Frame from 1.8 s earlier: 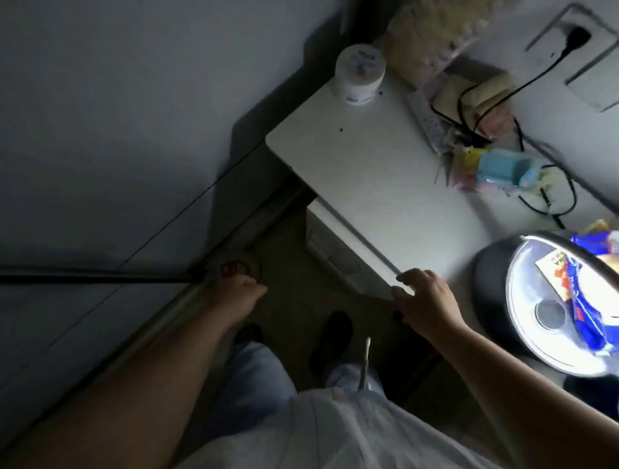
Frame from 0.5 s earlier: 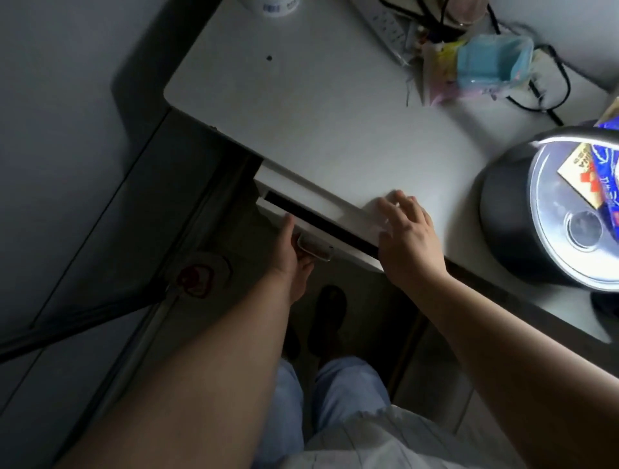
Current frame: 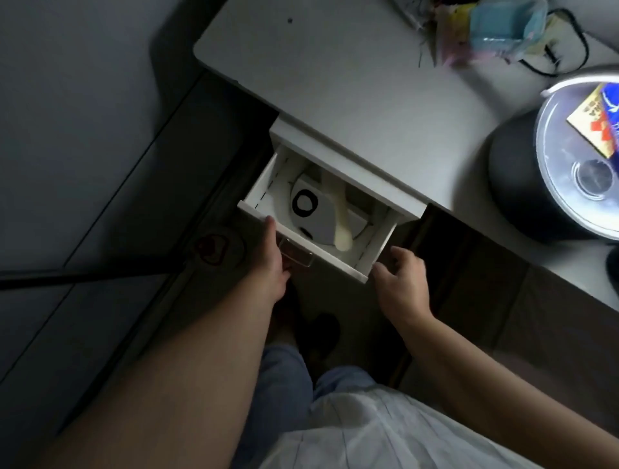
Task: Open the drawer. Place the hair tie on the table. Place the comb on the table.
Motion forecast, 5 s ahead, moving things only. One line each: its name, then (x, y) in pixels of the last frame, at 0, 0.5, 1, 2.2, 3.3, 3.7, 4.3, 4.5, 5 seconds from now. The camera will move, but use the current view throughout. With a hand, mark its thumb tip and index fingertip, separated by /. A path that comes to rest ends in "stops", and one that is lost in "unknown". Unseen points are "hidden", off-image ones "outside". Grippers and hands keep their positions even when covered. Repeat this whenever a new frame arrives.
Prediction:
white drawer with metal handle: (317, 215) (311, 233) (307, 235) (295, 229) (294, 242) (302, 230) (301, 227) (295, 230) (301, 235)
black hair tie: (305, 202) (305, 202) (305, 202) (305, 202) (277, 143) (307, 66) (306, 55) stops
cream plastic comb: (339, 208) (339, 208) (339, 208) (339, 208) (339, 208) (339, 208) (339, 208) (339, 208) (314, 220)
left hand: (275, 216)/(281, 236) (273, 246)/(274, 259) (266, 263)/(275, 277) (238, 201)/(241, 207) (249, 205)/(247, 217) (248, 203)/(246, 211) (247, 199)/(244, 207) (247, 199)/(243, 213) (250, 200)/(248, 205)
right hand: (376, 260)/(392, 243) (349, 294)/(348, 291) (345, 309)/(346, 302) (317, 260)/(328, 249) (298, 146)/(298, 151) (322, 66)/(328, 80) (317, 56)/(321, 78) (313, 117)/(312, 123) (305, 244)/(321, 240)

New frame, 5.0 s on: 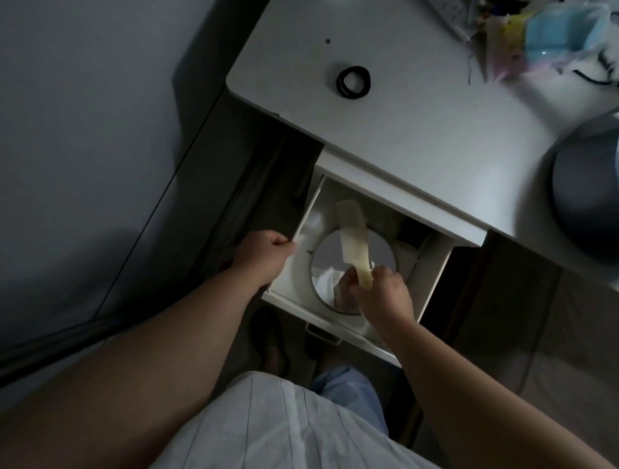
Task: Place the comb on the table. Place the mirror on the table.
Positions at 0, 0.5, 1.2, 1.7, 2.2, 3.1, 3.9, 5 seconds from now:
cream plastic comb: (357, 250) (354, 250) (408, 167) (412, 108) (413, 97) (406, 93) stops
round metal-rimmed mirror: (352, 270) (352, 270) (352, 270) (352, 270) (352, 270) (352, 270) (353, 271) (421, 207)
left hand: (297, 240)/(292, 242) (296, 243)/(293, 248) (291, 245)/(288, 255) (294, 243)/(291, 245) (296, 243)/(295, 247) (294, 246)/(296, 245) (317, 270)/(314, 269) (371, 202)/(368, 181)
right hand: (355, 279)/(368, 272) (357, 278)/(359, 279) (393, 200)/(390, 202) (405, 133)/(405, 138) (403, 118)/(411, 127) (398, 265)/(397, 261) (372, 279)/(376, 275) (463, 243)/(460, 237)

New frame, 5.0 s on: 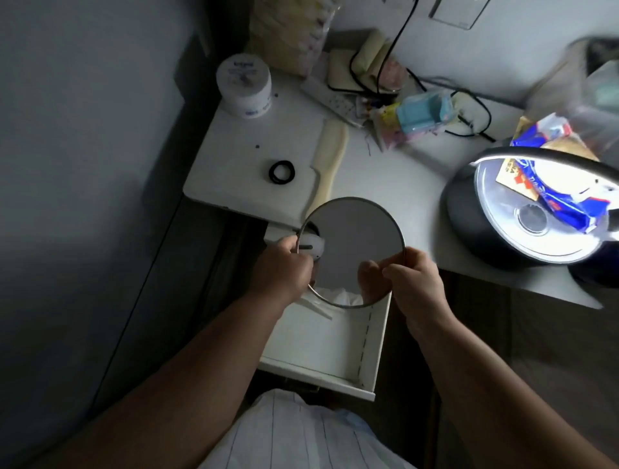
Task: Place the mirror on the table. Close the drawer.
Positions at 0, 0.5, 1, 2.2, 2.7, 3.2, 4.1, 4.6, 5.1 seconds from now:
white drawer with metal handle: (324, 334) (324, 334) (324, 334) (324, 308) (327, 311) (324, 311) (329, 279) (332, 268) (332, 262)
round metal-rimmed mirror: (350, 252) (386, 199) (389, 188) stops
left hand: (305, 259)/(304, 242) (356, 200)/(355, 205) (359, 188)/(359, 192) (260, 310)/(266, 317) (251, 330)/(255, 335) (256, 321)/(256, 325) (275, 253)/(273, 250) (283, 238)/(283, 230) (284, 223)/(286, 221)
right hand: (383, 276)/(382, 271) (425, 215)/(419, 209) (423, 205)/(429, 195) (382, 349)/(400, 339) (365, 372)/(350, 369) (369, 365)/(354, 369) (390, 285)/(380, 287) (392, 269)/(387, 264) (392, 264)/(385, 261)

